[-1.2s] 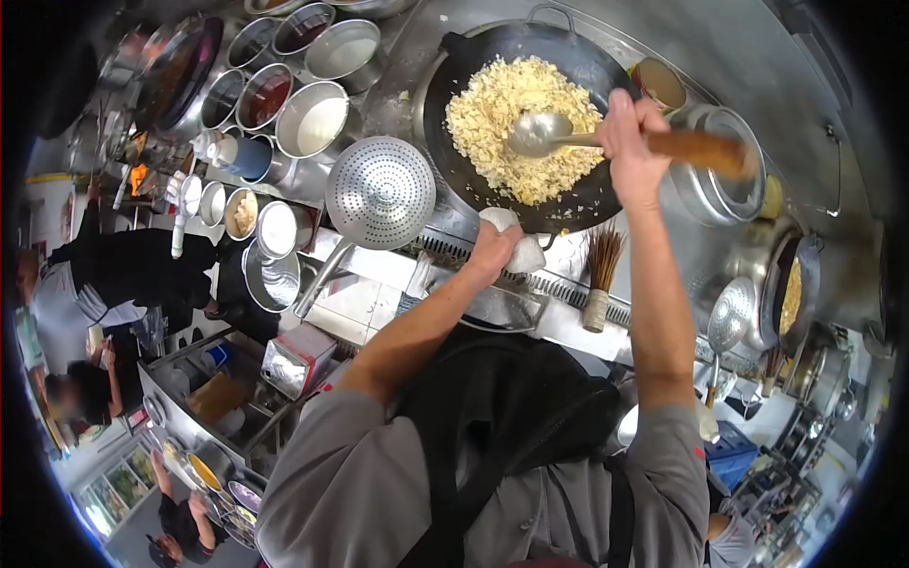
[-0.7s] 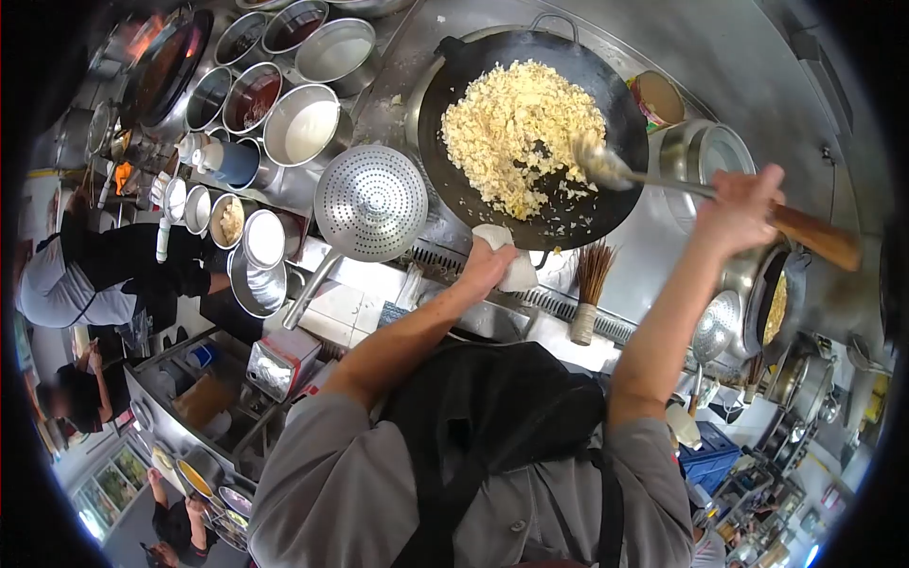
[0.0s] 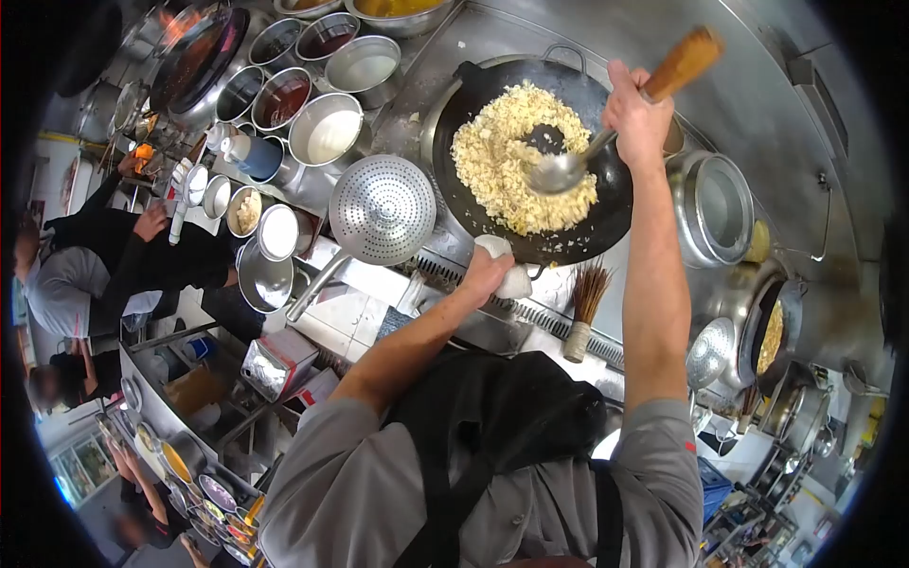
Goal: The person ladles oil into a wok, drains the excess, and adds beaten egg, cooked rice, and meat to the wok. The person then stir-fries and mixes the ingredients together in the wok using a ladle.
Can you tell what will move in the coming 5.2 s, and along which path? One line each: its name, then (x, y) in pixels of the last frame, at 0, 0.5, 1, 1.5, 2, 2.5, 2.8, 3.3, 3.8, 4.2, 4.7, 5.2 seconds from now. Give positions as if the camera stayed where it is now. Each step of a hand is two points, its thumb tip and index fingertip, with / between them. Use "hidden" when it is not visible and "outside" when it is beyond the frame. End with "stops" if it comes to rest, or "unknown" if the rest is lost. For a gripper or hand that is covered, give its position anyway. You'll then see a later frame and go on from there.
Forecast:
black wok: (537, 162) (535, 162) (538, 160) (541, 162) (539, 160) (538, 160) (537, 170) (546, 205) (537, 173) (537, 164) stops
metal ladle with wooden handle: (614, 128) (580, 108) (565, 234) (651, 193) (681, 169) (655, 125) (608, 198) (658, 322) (668, 208) (616, 190) (607, 203) (635, 155)
white cloth: (506, 268) (505, 266) (505, 266) (504, 267) (504, 267) (506, 264) (506, 269) (520, 308) (509, 274) stops
left hand: (510, 255)/(504, 242) (508, 255)/(500, 242) (509, 254)/(500, 239) (509, 258)/(501, 245) (509, 258)/(504, 246) (509, 254)/(499, 238) (512, 257)/(505, 245) (515, 306)/(519, 298) (512, 265)/(507, 254) (508, 264)/(498, 245) stops
right hand: (617, 65)/(634, 99) (528, 73)/(558, 117) (538, 198)/(558, 222) (673, 163)/(669, 186) (719, 111)/(712, 146) (664, 71)/(665, 109) (610, 134)/(628, 175) (668, 285)/(665, 315) (698, 167)/(682, 205) (610, 158)/(608, 191) (640, 183)/(637, 209) (663, 108)/(661, 136)

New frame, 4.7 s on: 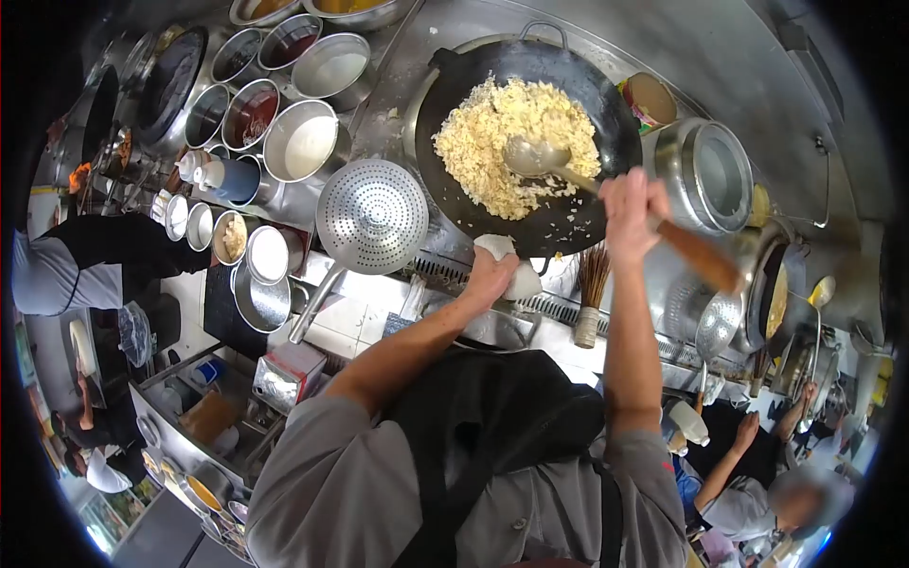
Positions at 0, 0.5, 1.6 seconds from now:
metal ladle with wooden handle: (614, 196) (641, 144) (571, 204)
right hand: (647, 172)/(646, 200) (670, 91)/(669, 122) (551, 166)/(568, 197)

